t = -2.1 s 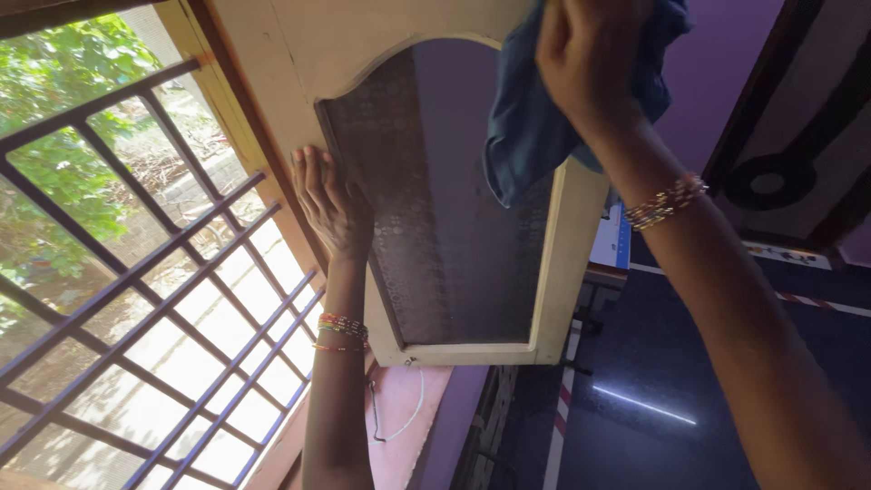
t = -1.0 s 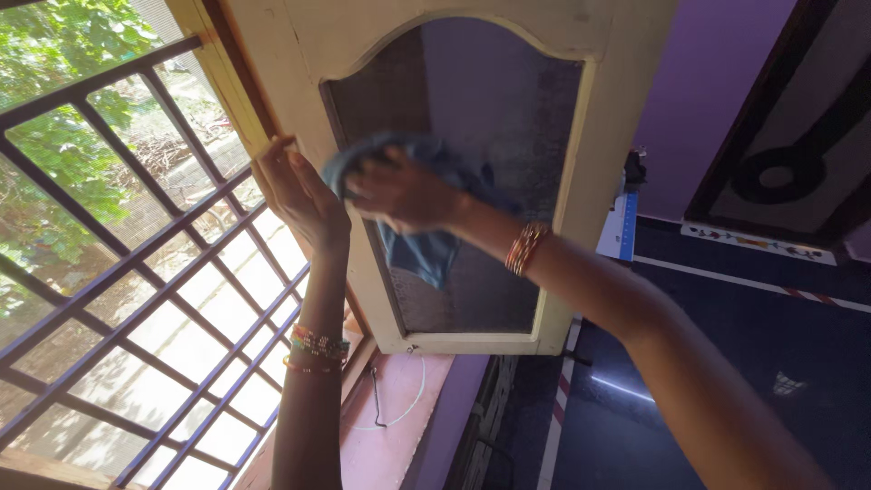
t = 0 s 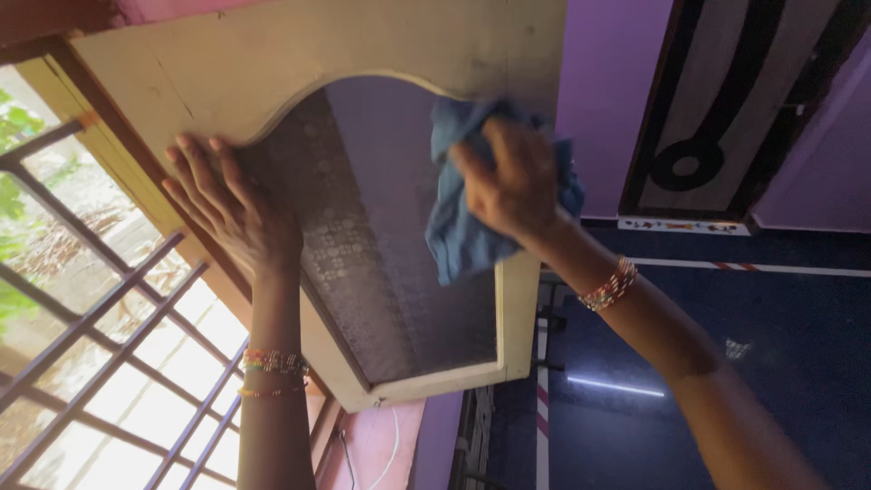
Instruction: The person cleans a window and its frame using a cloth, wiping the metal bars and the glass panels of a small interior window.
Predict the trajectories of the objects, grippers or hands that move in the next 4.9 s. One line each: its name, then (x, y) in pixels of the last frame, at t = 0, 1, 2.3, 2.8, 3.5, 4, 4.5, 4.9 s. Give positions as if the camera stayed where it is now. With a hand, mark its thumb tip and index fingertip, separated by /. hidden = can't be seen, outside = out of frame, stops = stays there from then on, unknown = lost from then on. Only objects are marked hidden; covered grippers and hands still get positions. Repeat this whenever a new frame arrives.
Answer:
blue cloth: (493, 188) (514, 121) (472, 269) (382, 190) (369, 175) (392, 259) (364, 272) (417, 335)
left hand: (242, 176)/(212, 139) (247, 166)/(223, 130) (363, 268)/(333, 241) (352, 264)/(328, 241) (341, 264)/(310, 254) (342, 304)/(294, 285) (339, 307)/(283, 278) (355, 300)/(305, 276)
right hand: (472, 154)/(458, 135) (497, 93)/(500, 44) (422, 273)/(410, 250) (319, 201)/(299, 164) (311, 181)/(282, 149) (349, 286)/(316, 274) (329, 288)/(308, 263) (386, 346)/(358, 336)

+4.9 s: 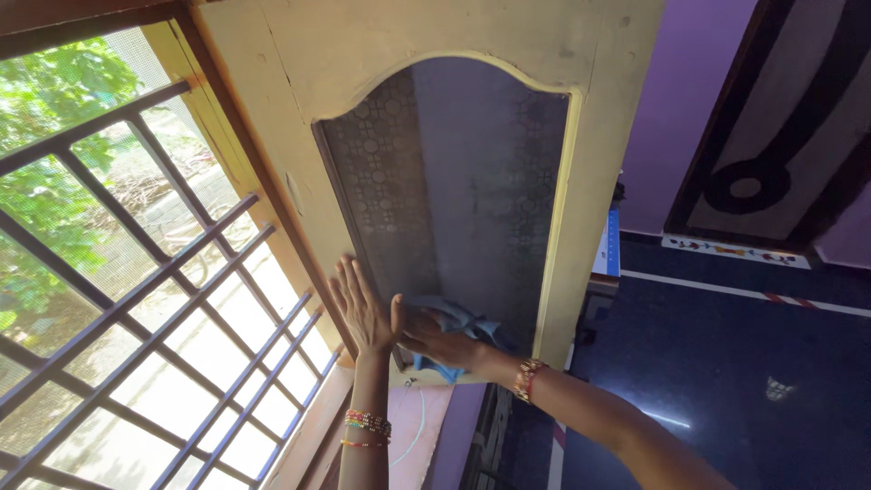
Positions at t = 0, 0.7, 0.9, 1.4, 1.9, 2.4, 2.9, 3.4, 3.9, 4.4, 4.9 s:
blue cloth: (453, 335) (459, 211) (450, 304) (402, 250) (436, 155) (506, 198) (500, 311) (546, 224) (535, 330) (492, 299) (440, 213)
left hand: (398, 294)/(352, 265) (370, 297)/(355, 277) (373, 296)/(357, 278) (374, 300)/(363, 279) (371, 297)/(361, 275) (366, 297)/(352, 279) (364, 296)/(350, 279) (361, 298)/(348, 280) (367, 300)/(351, 280) (367, 299)/(357, 277) (372, 301)/(362, 281)
right hand: (421, 343)/(396, 330) (419, 217)/(412, 181) (413, 310)/(397, 288) (375, 261)/(361, 230) (402, 154)/(386, 113) (475, 196)/(475, 161) (495, 302)/(495, 288) (525, 210)/(540, 185) (513, 320)/(517, 310) (464, 300)/(452, 291) (405, 213)/(391, 182)

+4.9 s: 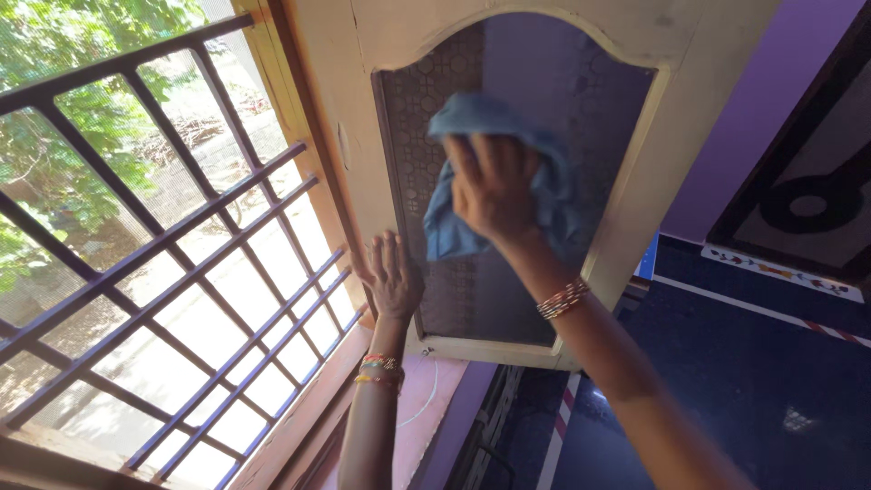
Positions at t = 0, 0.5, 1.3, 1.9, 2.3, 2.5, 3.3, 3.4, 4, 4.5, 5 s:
blue cloth: (495, 177) (442, 276) (474, 355) (483, 360) (512, 321) (510, 249) (481, 332) (496, 310) (522, 324) (511, 354) (459, 362)
left hand: (407, 260)/(400, 238) (387, 260)/(372, 231) (411, 266)/(393, 244) (409, 269)/(393, 249) (406, 271)/(391, 252) (406, 272)/(391, 251) (407, 272)/(390, 251) (403, 272)/(391, 250) (416, 269)/(392, 252) (412, 269)/(392, 251) (407, 268)/(398, 248)
right hand: (458, 173)/(449, 137) (412, 281)/(396, 262) (453, 370)/(428, 350) (441, 361)/(430, 346) (496, 323)/(484, 311) (480, 250)/(473, 227) (456, 340)/(432, 324) (476, 326)/(451, 301) (506, 322)/(512, 303) (479, 358)/(470, 335) (449, 362)/(433, 344)

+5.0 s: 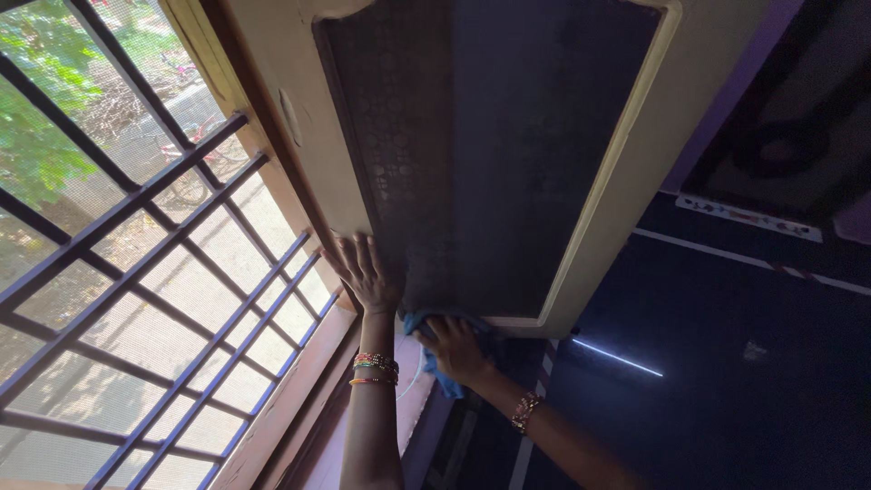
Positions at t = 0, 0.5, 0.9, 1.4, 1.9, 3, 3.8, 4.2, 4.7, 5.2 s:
blue cloth: (446, 348) (550, 360) (567, 263) (544, 333) (616, 183) (660, 58) (624, 145) (624, 154) stops
left hand: (382, 255)/(370, 236) (387, 252)/(366, 235) (394, 251)/(364, 234) (378, 252)/(363, 236) (379, 253)/(366, 235) (372, 262)/(364, 240) (622, 20)/(623, 2) (629, 10)/outside (621, 18)/outside (615, 56)/(625, 28)
right hand: (436, 349)/(417, 332) (545, 351)/(537, 320) (549, 256)/(571, 238) (541, 334)/(537, 320) (605, 194)/(629, 147) (629, 32)/outside (618, 146)/(657, 116) (617, 154)/(654, 124) stops

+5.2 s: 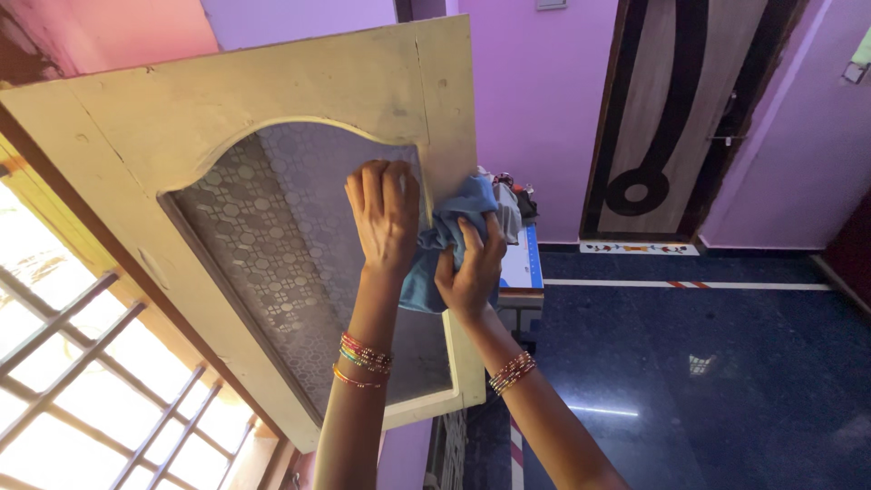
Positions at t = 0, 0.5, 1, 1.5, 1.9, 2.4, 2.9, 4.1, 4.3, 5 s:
blue cloth: (456, 242) (441, 251) (455, 244) (452, 248) (451, 251) (451, 251) (454, 229) (426, 443) (486, 471) (494, 277)
wooden window shutter with arched glass pane: (335, 279) (335, 279) (335, 279) (335, 279) (335, 279) (335, 279) (335, 279) (312, 292) (317, 287) (286, 333)
left hand: (412, 182)/(408, 166) (417, 351)/(416, 348) (411, 206)/(403, 204) (406, 163)/(372, 163) (396, 162)/(364, 167) (372, 182)/(375, 176) (363, 231)/(366, 223) (465, 298)/(406, 270) (459, 287)/(418, 260) (448, 419)/(374, 375)
right hand: (452, 244)/(466, 218) (448, 244)/(464, 220) (448, 247)/(464, 222) (448, 250)/(464, 225) (447, 250)/(462, 227) (448, 251)/(463, 227) (452, 224)/(456, 190) (395, 465)/(380, 450) (474, 471)/(458, 461) (497, 279)/(518, 243)

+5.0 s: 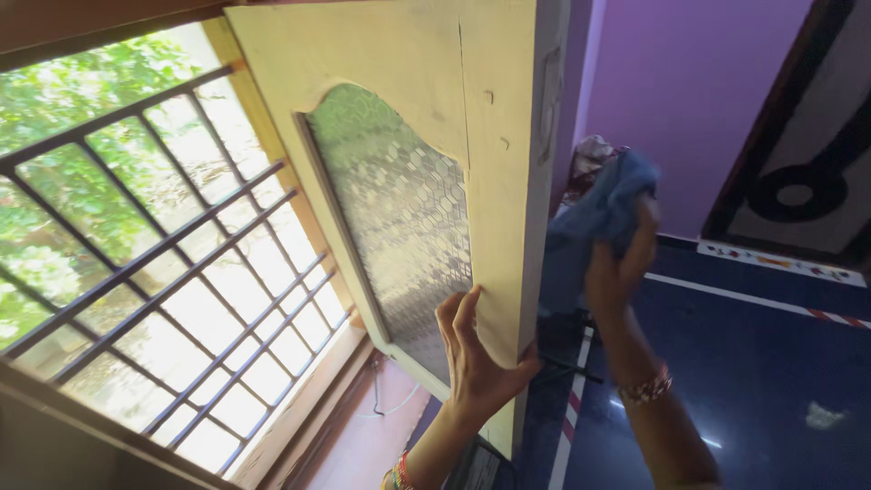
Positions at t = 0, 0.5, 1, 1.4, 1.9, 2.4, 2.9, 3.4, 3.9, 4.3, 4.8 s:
blue cloth: (599, 229) (435, 209) (267, 278) (251, 339) (235, 358) outside (90, 183) outside outside outside (20, 215)
wooden window shutter with arched glass pane: (401, 238) (308, 284) (119, 382) (139, 358) (149, 344) (141, 344) stops
left hand: (527, 346)/(469, 287) (426, 426)/(358, 398) (171, 420)/(66, 431) (107, 367)/outside (88, 373)/outside (92, 378)/outside (73, 386)/outside (72, 386)/outside (77, 390)/(9, 395) (67, 386)/outside (50, 401)/outside
right hand: (602, 231)/(633, 198) (447, 221)/(451, 165) (303, 243)/(266, 188) (268, 306)/(237, 268) (243, 329)/(212, 294) outside (66, 177)/outside outside outside outside outside

